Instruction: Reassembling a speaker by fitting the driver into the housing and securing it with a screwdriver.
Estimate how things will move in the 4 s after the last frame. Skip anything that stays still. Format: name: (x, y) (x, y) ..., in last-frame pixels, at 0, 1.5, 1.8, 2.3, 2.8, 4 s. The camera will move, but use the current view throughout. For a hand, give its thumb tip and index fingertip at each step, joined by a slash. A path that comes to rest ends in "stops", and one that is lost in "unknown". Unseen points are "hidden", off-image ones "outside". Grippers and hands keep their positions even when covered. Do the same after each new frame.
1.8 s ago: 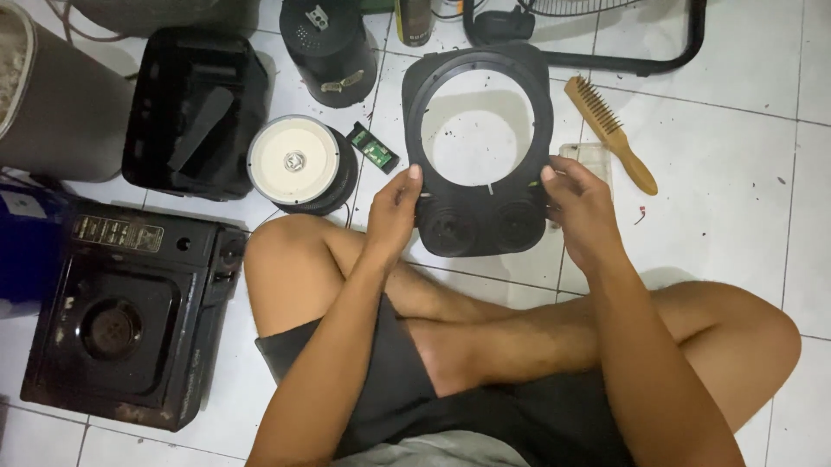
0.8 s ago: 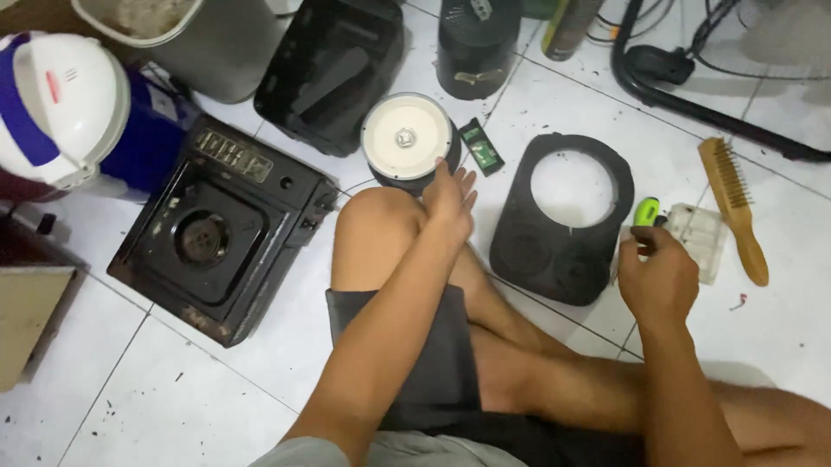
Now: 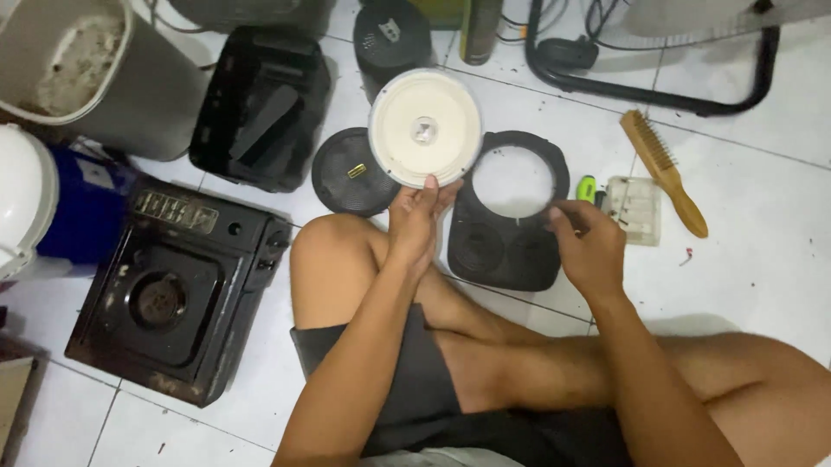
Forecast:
white round speaker driver: (425, 128) (505, 160) (531, 152) (548, 161) (543, 142) (556, 126)
left hand: (431, 177)/(437, 169) (483, 181)/(491, 183) (496, 189)/(503, 197) (529, 219)/(493, 148) (528, 216)/(525, 232) (496, 201)/(503, 197)
right hand: (552, 213)/(552, 207) (541, 210)/(546, 193) (573, 194)/(562, 187) (601, 191)/(588, 191) (599, 157)/(586, 153) (605, 157)/(594, 155)

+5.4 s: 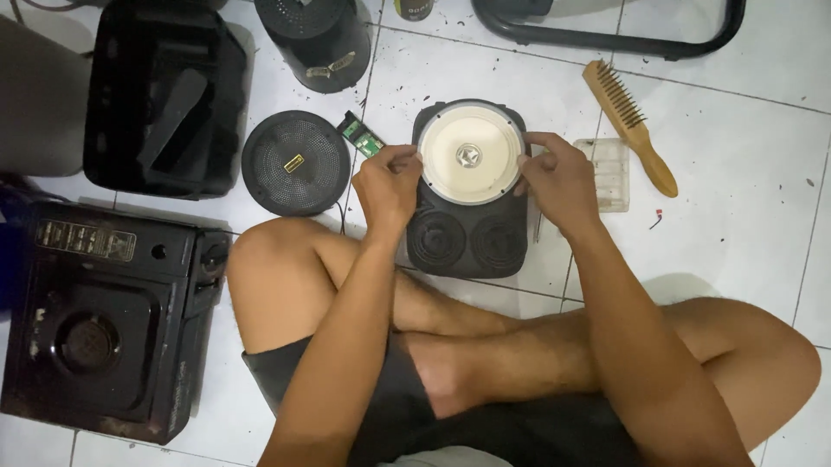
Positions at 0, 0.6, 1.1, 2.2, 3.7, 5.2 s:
black speaker front panel: (467, 217) (467, 217) (467, 217) (480, 229) (480, 238) (474, 245)
white round speaker driver: (469, 154) (469, 155) (472, 164) (480, 169) (480, 165) (465, 168)
left hand: (413, 161)/(414, 152) (414, 160)/(413, 150) (421, 167)/(419, 156) (442, 164)/(424, 163) (446, 169)/(419, 148) (444, 166)/(431, 144)
right hand: (527, 159)/(523, 140) (529, 165)/(524, 146) (534, 167)/(529, 156) (534, 170)/(558, 170) (519, 179)/(547, 161) (517, 171)/(521, 155)

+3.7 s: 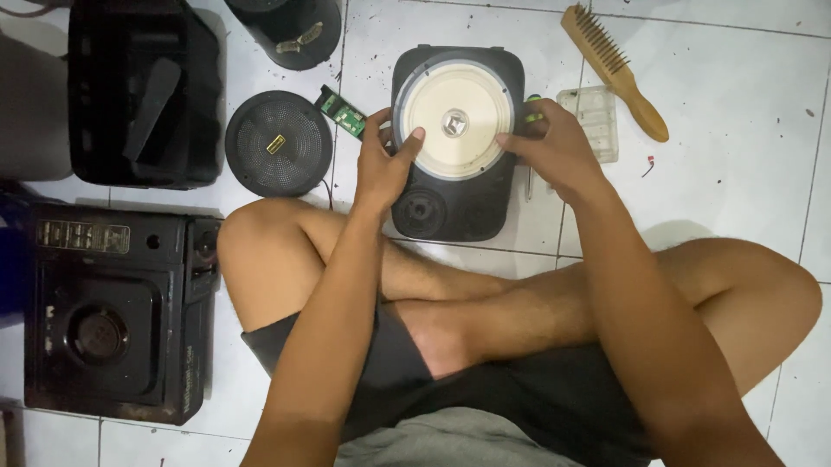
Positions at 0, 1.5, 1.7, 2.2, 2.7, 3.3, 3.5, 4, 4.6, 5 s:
black speaker front panel: (452, 191) (440, 194) (455, 194) (455, 193) (465, 190) (470, 189) (464, 191) (438, 199) stops
white round speaker driver: (454, 121) (436, 124) (434, 120) (434, 123) stops
left hand: (418, 128)/(392, 111) (412, 122)/(394, 100) (450, 167)/(447, 150) (446, 175)/(446, 170) (451, 179)/(460, 170) (454, 183)/(454, 169) (447, 181)/(443, 172) (422, 147)/(410, 121) (424, 134)/(394, 109) (377, 108)/(377, 113)
right hand: (494, 130)/(524, 110) (489, 120)/(495, 105) stops

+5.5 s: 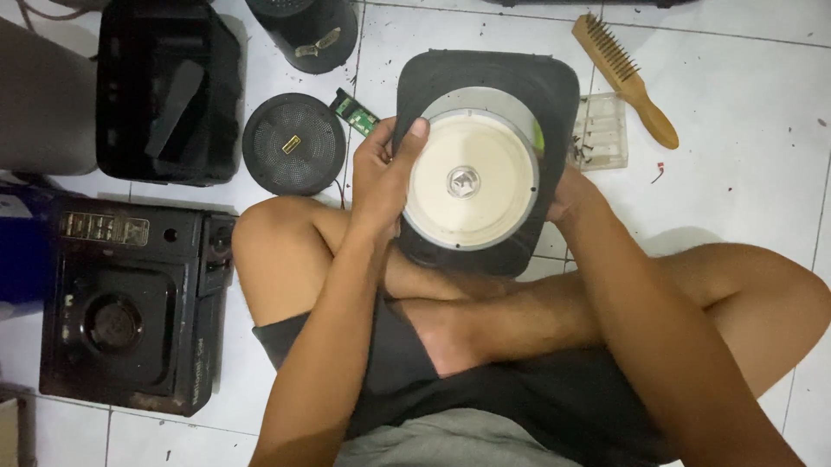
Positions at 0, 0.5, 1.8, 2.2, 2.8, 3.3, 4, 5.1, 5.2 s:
black speaker front panel: (467, 257) (472, 314) (463, 291) (463, 285) (456, 273) (461, 188) (457, 190) (464, 193) (465, 193)
white round speaker driver: (464, 180) (478, 226) (461, 212) (461, 205) (450, 197) (467, 119) (462, 127) (471, 132) (471, 132)
left hand: (419, 123)/(422, 123) (394, 173)/(417, 193) (426, 209)/(385, 171) (406, 191)/(389, 169) (398, 180)/(379, 172) (420, 96)/(403, 96) (422, 111)/(402, 118) (424, 114)/(407, 113) (420, 113)/(408, 113)
right hand: (544, 138)/(536, 128) (515, 124)/(500, 122) (536, 157)/(503, 161) (541, 143)/(496, 152) (505, 195)/(501, 151) (522, 121)/(535, 114) (559, 125)/(553, 112) (591, 133)/(588, 127) (593, 133)/(591, 126)

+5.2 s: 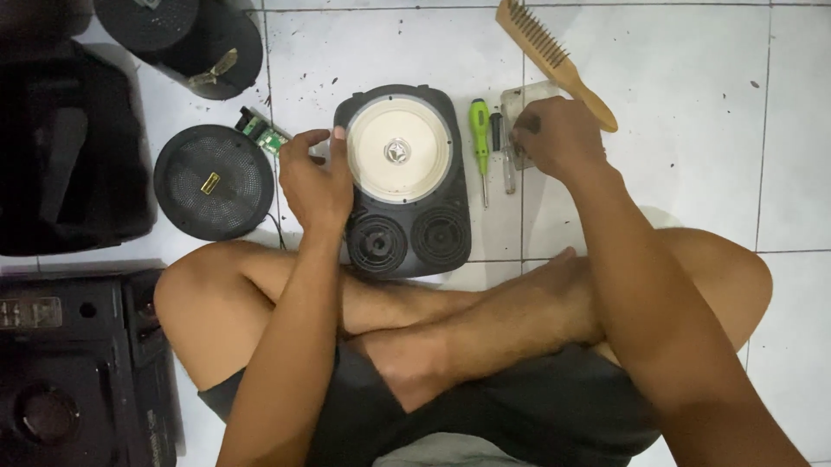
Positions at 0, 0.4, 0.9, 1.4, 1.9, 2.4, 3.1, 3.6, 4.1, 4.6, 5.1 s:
green-handled screwdriver: (480, 143) (480, 143) (480, 143) (480, 133) (480, 114) (437, 135) (426, 153) (420, 157) (417, 160) (406, 158) (390, 179)
small screw: hidden (486, 122) (426, 168) (383, 158) (402, 180) (402, 187) (407, 196) (405, 199) (404, 199) hidden hidden
left hand: (337, 137)/(326, 137) (384, 153)/(378, 144) (417, 175)/(414, 163) (376, 160)/(373, 140) (395, 193)/(396, 178) (400, 194)/(398, 183) (405, 203)/(408, 195) (401, 203)/(407, 198) (396, 200)/(403, 194) (405, 196)/(403, 177) (405, 204)/(400, 193)
right hand: (526, 134)/(524, 126) (491, 121)/(482, 122) (439, 161)/(433, 169) (485, 142)/(502, 152) (473, 131)/(473, 123) (437, 148)/(438, 134) (420, 170)/(424, 148) (417, 173)/(422, 151) (413, 179)/(422, 156) (401, 175)/(417, 155) (387, 180)/(392, 149)

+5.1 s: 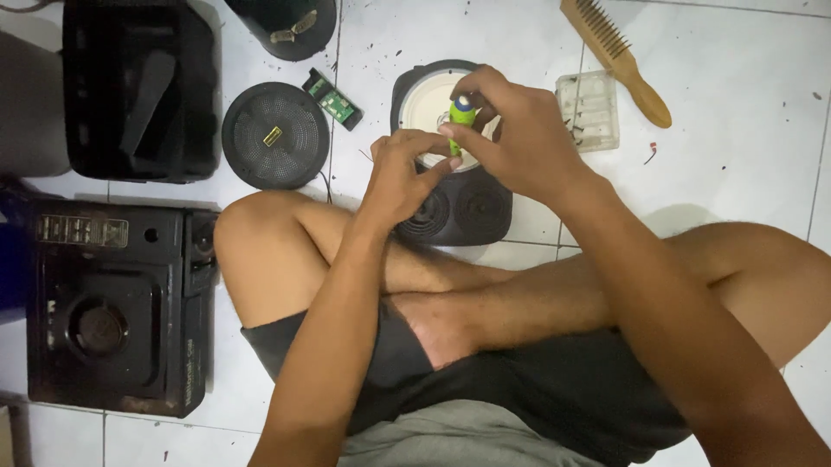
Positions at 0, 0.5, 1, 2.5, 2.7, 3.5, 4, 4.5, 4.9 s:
green-handled screwdriver: (460, 121) (458, 137) (446, 142) (447, 164) (453, 174) (460, 176) (464, 174) hidden hidden
left hand: (458, 165)/(452, 156) (453, 172)/(451, 157) (457, 173)/(449, 156) (451, 175)/(452, 157) (458, 175)/(450, 159) (464, 181)/(457, 161) (443, 195)/(455, 180) (446, 196)/(450, 178) (449, 199)/(456, 182)
right hand: (449, 132)/(459, 100) (461, 145)/(451, 120) (466, 164)/(451, 138) (461, 157)/(477, 150) (438, 146)/(477, 162) (460, 160)/(488, 165) (496, 164)/(496, 155) (455, 170)/(470, 159) (464, 175)/(477, 163)

